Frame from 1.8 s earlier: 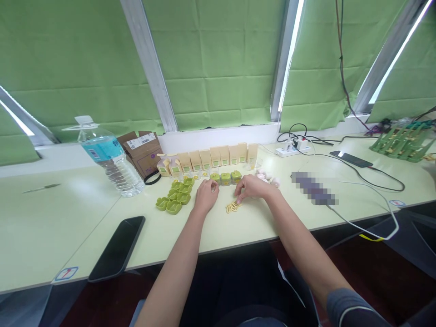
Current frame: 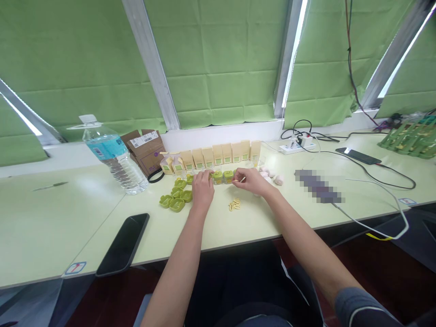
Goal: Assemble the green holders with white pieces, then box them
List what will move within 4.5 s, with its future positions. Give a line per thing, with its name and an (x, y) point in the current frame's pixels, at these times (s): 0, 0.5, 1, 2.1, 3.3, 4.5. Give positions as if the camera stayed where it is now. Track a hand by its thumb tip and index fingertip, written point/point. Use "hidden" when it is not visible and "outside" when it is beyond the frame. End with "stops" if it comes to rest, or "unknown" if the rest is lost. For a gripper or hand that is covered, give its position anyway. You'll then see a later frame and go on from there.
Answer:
left hand: (210, 179)/(214, 173) (225, 183)/(228, 175) (229, 184)/(231, 176) (222, 181)/(220, 167) (228, 186)/(228, 174) (230, 189)/(230, 178)

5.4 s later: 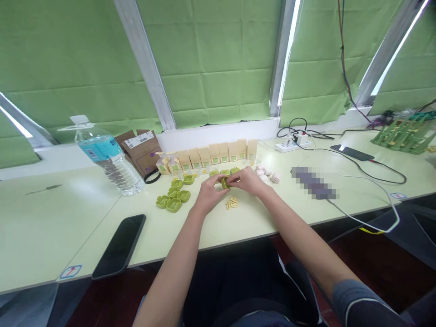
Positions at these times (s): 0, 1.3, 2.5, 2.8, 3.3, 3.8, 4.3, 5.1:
right hand: (230, 184)/(226, 186) (229, 176)/(227, 174) (229, 181)/(229, 178) (230, 181)/(228, 179) (231, 180)/(230, 178) (229, 184)/(227, 183) stops

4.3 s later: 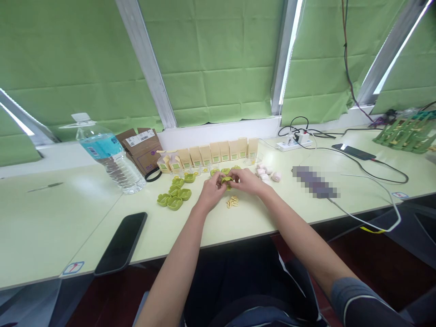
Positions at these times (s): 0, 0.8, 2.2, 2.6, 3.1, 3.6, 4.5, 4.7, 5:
round white piece: hidden hidden hidden hidden hidden (233, 163) (229, 176) stops
right hand: (231, 183)/(228, 182) (231, 183)/(227, 181) (255, 175)/(257, 170) (259, 175)/(260, 169) (260, 174)/(256, 170) (233, 164)/(231, 159) (233, 177)/(226, 172) (232, 177)/(228, 171) (231, 178)/(231, 172)

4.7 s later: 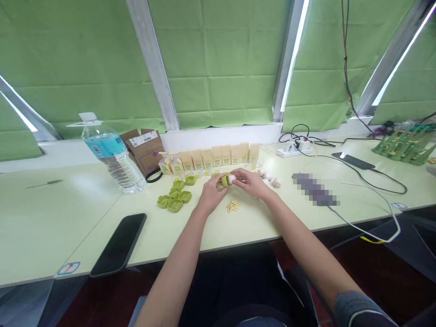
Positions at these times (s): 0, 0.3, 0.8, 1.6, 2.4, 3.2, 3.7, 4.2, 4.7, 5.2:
left hand: (228, 188)/(228, 176) (228, 187)/(229, 176) (229, 187)/(229, 176) (229, 188)/(228, 176) (232, 190)/(230, 177) (227, 182)/(230, 178) (224, 181)/(228, 180) (222, 178)/(227, 175) (231, 188)/(230, 175) (231, 190)/(230, 177)
right hand: (234, 182)/(230, 175) (233, 183)/(233, 176) (232, 183)/(236, 179) (231, 185)/(235, 180) (229, 184)/(231, 181) (227, 187)/(225, 182) (225, 185)/(224, 185) (227, 183)/(226, 176) (228, 181)/(225, 178) (227, 184)/(226, 185)

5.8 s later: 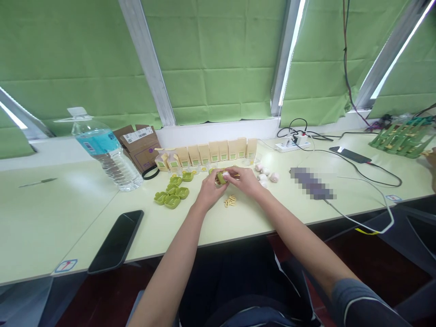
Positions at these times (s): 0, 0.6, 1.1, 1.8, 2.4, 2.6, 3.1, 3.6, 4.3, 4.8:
small clear plastic container: hidden hidden (249, 163) (249, 163) (249, 163) (247, 166) (247, 165) (232, 163) (234, 171) (230, 173)
right hand: (225, 177)/(222, 171) (229, 174)/(225, 180) (230, 176)/(228, 182) (239, 168)/(235, 170) (249, 165)/(249, 158) (246, 166)/(249, 162) (247, 165)/(247, 164) (232, 169)/(232, 157) (232, 176)/(229, 163) (230, 179)/(225, 167)

